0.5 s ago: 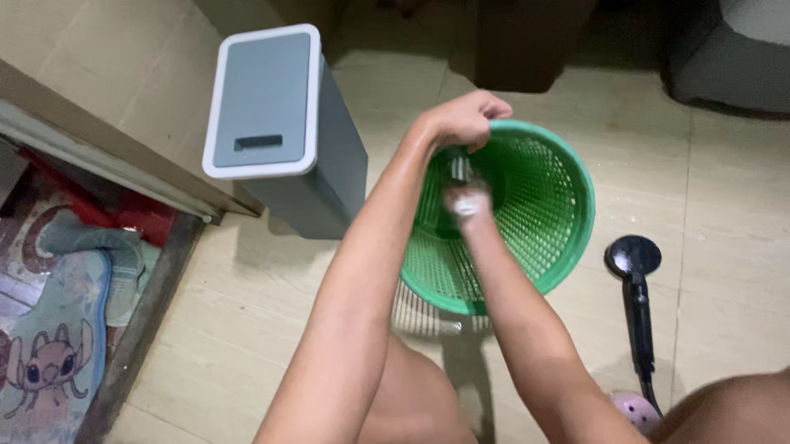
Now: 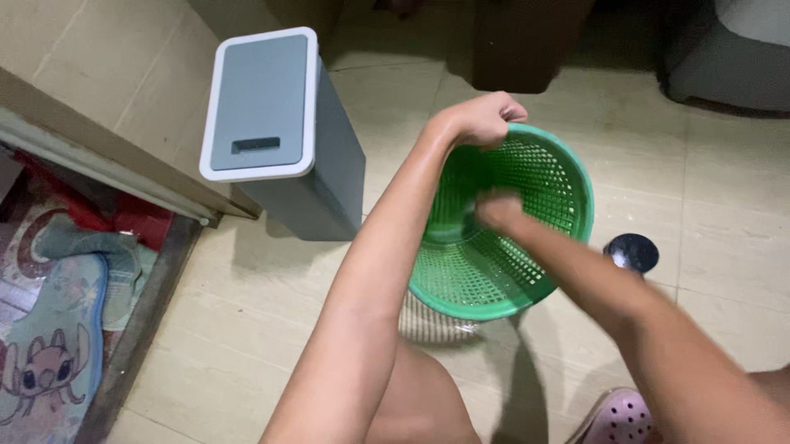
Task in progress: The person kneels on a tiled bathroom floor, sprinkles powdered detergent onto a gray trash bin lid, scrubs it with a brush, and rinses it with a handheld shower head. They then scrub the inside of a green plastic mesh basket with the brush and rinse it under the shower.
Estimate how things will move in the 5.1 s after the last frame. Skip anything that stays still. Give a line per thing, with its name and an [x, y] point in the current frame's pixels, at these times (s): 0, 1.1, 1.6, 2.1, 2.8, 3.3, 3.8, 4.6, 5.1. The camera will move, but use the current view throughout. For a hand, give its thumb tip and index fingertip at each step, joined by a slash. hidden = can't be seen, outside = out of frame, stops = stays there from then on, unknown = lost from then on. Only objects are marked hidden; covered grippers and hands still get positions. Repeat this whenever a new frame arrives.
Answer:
green plastic mesh basket: [496, 220] [487, 215] [489, 220] [499, 215] [513, 219] [524, 213] [507, 183] [503, 182] [525, 214]
white-handled scrub brush: [475, 217] [469, 201] [431, 194] [470, 174] [477, 214] [489, 231] [471, 239] [486, 255] [512, 201]
left hand: [489, 142]/[497, 135] [471, 138]/[474, 125] [467, 139]/[471, 128] [482, 129]/[482, 121] [515, 135]/[524, 135] [552, 179]/[584, 165] [537, 213]/[561, 182] [483, 202]/[527, 171] [524, 188]/[541, 156]
right hand: [472, 213]/[473, 213] [475, 211]/[476, 205] [430, 182]/[414, 182] [481, 192]/[481, 187] [493, 218]/[493, 217] [491, 227]/[493, 220] [478, 240]/[481, 228] [467, 215]/[462, 217] [498, 204]/[499, 191]

